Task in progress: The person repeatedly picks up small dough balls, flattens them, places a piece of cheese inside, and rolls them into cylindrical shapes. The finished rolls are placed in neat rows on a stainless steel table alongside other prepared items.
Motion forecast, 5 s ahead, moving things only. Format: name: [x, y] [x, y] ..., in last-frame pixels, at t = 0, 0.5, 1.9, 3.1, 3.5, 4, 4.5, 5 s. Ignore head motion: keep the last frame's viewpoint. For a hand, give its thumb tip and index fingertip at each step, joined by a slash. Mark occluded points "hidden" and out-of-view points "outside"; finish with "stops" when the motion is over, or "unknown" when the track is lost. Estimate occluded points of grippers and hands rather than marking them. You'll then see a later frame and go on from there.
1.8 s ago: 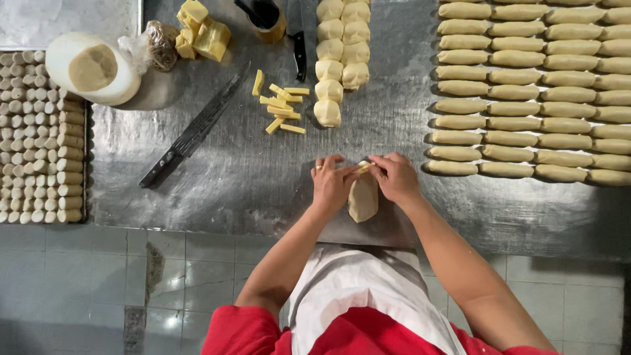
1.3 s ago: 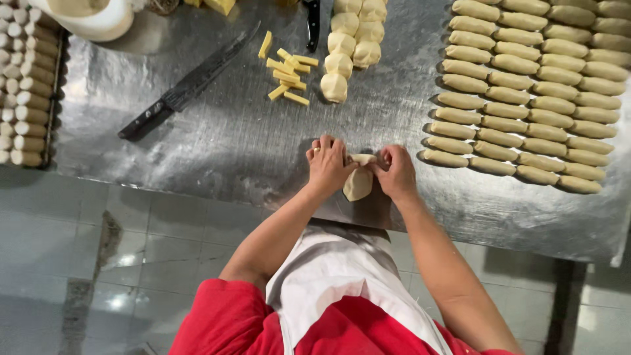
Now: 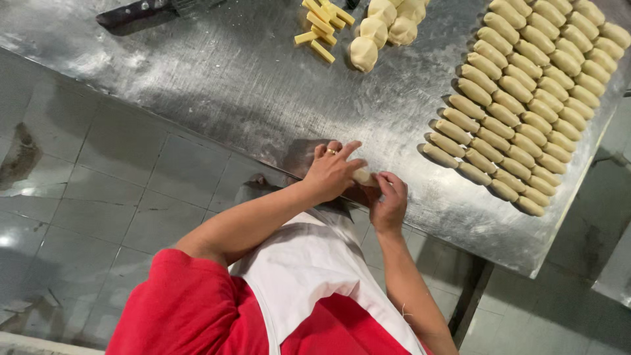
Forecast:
pale dough piece: [364, 177] [367, 126] [468, 70] outside outside hidden hidden hidden
pale dough piece: hidden hidden outside outside outside [378, 150] [378, 144] [387, 131]
left hand: [349, 182]/[362, 164] [306, 192]/[302, 161] [416, 90]/[418, 74] [408, 57]/[407, 50] [295, 128]/[296, 122] [356, 182]/[367, 163] [362, 186]/[370, 158] [349, 183]/[360, 163]
right hand: [364, 184]/[373, 172] [360, 104]/[401, 86] [435, 112]/[438, 97] outside outside [376, 138]/[401, 134] [357, 104]/[374, 84] [363, 181]/[367, 164]

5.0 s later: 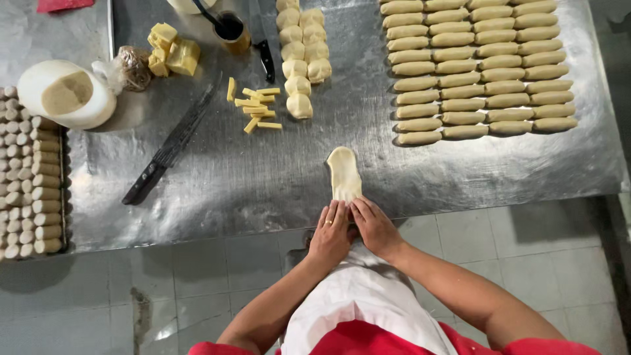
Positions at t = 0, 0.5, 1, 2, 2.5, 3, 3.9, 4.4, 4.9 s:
pale dough piece: [344, 175] [343, 186] [348, 191] [346, 199] [349, 207] [348, 206] [333, 177] [354, 187] [361, 19]
yellow cheese stick: [251, 125] [254, 127] [344, 169] hidden hidden hidden hidden hidden hidden
left hand: [347, 228]/[346, 207] [254, 137]/[250, 132] [340, 179]/[335, 170] [345, 203]/[343, 186] [348, 214]/[346, 196] [333, 230]/[321, 201] [312, 232]/[306, 209] [344, 197]/[344, 181] [348, 33]/[345, 19]
right hand: [358, 220]/[353, 204] [353, 218]/[353, 209] [358, 174]/[359, 163] [365, 201]/[362, 184] [364, 212]/[362, 193] [348, 219]/[357, 189] [319, 188]/[335, 152] [376, 193]/[368, 178] [376, 33]/[373, 17]

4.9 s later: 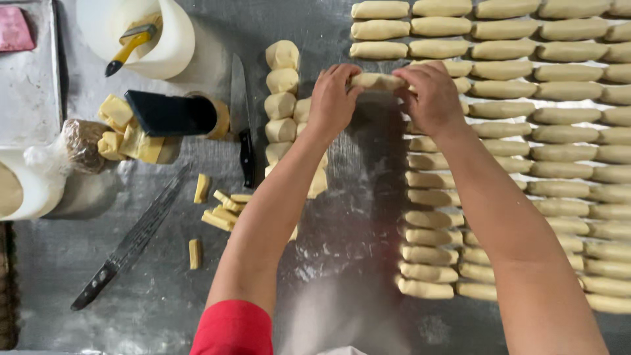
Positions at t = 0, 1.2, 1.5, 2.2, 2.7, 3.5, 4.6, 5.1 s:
pale dough piece: [378, 82] [377, 68] stops
pale dough piece: [305, 110] [331, 278] [332, 331] [335, 321] [342, 330] [342, 337] [331, 336] [338, 353]
yellow cheese stick: [194, 253] [194, 253] [194, 253] [194, 253] [194, 253] [343, 289] hidden hidden
left hand: [360, 90]/[357, 72] [284, 319]/[285, 309] [346, 332]/[350, 310] [349, 312]/[349, 296] [275, 247]/[267, 250] [346, 278]/[341, 264] [341, 303]/[341, 283] [342, 301]/[347, 277]
right hand: [398, 93]/[396, 74] [338, 243]/[356, 231] [346, 269]/[380, 248] [336, 240]/[343, 231] [363, 322]/[361, 305] [362, 273]/[363, 263] [366, 295]/[367, 271] [373, 306]/[369, 292]

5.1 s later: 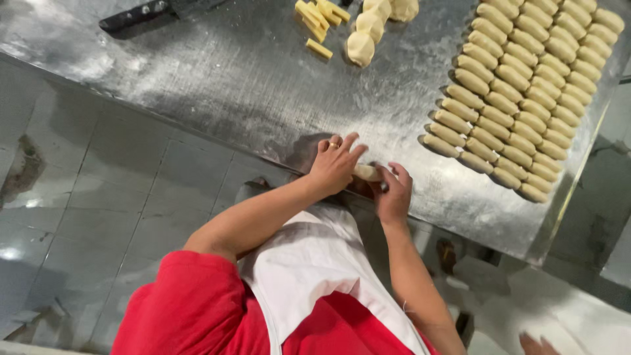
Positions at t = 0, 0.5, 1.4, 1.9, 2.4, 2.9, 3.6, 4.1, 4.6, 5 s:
pale dough piece: [368, 173] [365, 122] [342, 159] [435, 82] outside outside stops
pale dough piece: outside outside outside outside outside outside [394, 101] [364, 130] [369, 125] [374, 129]
left hand: [345, 171]/[362, 148] [296, 181]/[294, 149] [325, 172]/[329, 149] [393, 102]/[398, 83] [417, 14]/[425, 4] [392, 30]/[393, 18] [314, 145]/[317, 136] [355, 170]/[362, 147] [352, 167]/[354, 160] [343, 160]/[344, 152]
right hand: [372, 178]/[377, 163] [367, 100]/[400, 81] [333, 185]/[358, 156] [415, 119]/[425, 101] [443, 33]/[445, 21] [402, 5]/outside [401, 98]/[405, 105] [355, 98]/[376, 73] [369, 115]/[376, 109] [354, 181]/[359, 167]

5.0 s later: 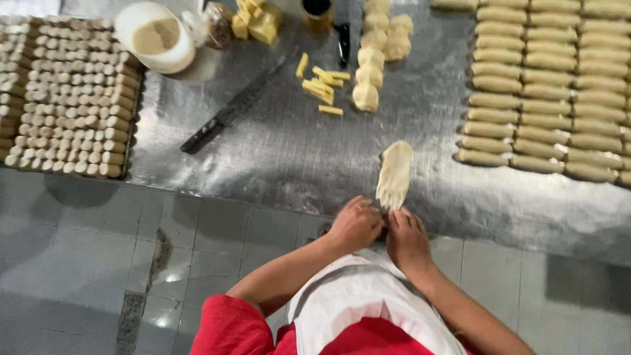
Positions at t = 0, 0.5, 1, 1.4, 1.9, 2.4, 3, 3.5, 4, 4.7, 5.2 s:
pale dough piece: [394, 176] [390, 183] [387, 198] [389, 194] [392, 198] [389, 200] [385, 167] [374, 183] [383, 200] [446, 84] [436, 47]
yellow cheese stick: [330, 109] [365, 139] [392, 177] hidden hidden hidden hidden hidden hidden hidden hidden
left hand: [373, 209]/[373, 202] [352, 145]/[353, 143] [389, 183]/[380, 177] [387, 189]/[382, 177] [383, 194]/[387, 184] [381, 207]/[385, 193] [347, 235]/[336, 209] [320, 234]/[306, 213] [367, 217]/[362, 195] [418, 116]/[419, 97] [410, 71]/[417, 60]
right hand: [390, 226]/[391, 212] [407, 187]/[410, 180] [402, 186]/[405, 178] [405, 188]/[406, 175] [408, 198]/[407, 184] [400, 207]/[401, 191] [383, 152]/[409, 126] [362, 186]/[382, 160] [388, 218]/[413, 194] [446, 113]/[452, 102] [440, 73]/[441, 64]

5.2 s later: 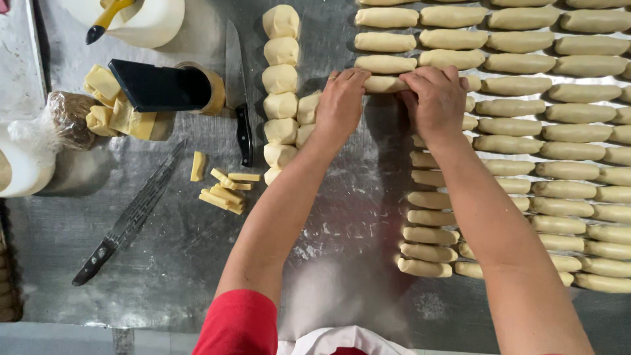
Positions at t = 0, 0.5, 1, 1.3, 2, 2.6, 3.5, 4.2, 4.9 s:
pale dough piece: [385, 85] [398, 91] stops
pale dough piece: [310, 108] [310, 108] [354, 248] [355, 274] [184, 322] [172, 342] stops
pale dough piece: [307, 136] [319, 130] [356, 262] [359, 281] [354, 259] [341, 242] [350, 241] [343, 253] [347, 250]
yellow cheese stick: [219, 201] [219, 201] [219, 201] [219, 201] [219, 201] [219, 201] [219, 201] [216, 182] [341, 255]
left hand: [361, 89]/[370, 72] [283, 208]/[280, 199] [295, 300]/[296, 287] [333, 275]/[341, 250] [270, 249]/[254, 233] [362, 278]/[359, 246] [304, 239]/[303, 232] [220, 157]/[212, 156] [342, 230]/[334, 215]
right hand: [404, 90]/[403, 78] [329, 130]/[322, 108] [358, 231]/[375, 225] [361, 269]/[371, 259] [355, 236]/[370, 230] [314, 197]/[334, 155] [356, 292]/[354, 274] [365, 263]/[366, 250] [360, 221]/[362, 211]

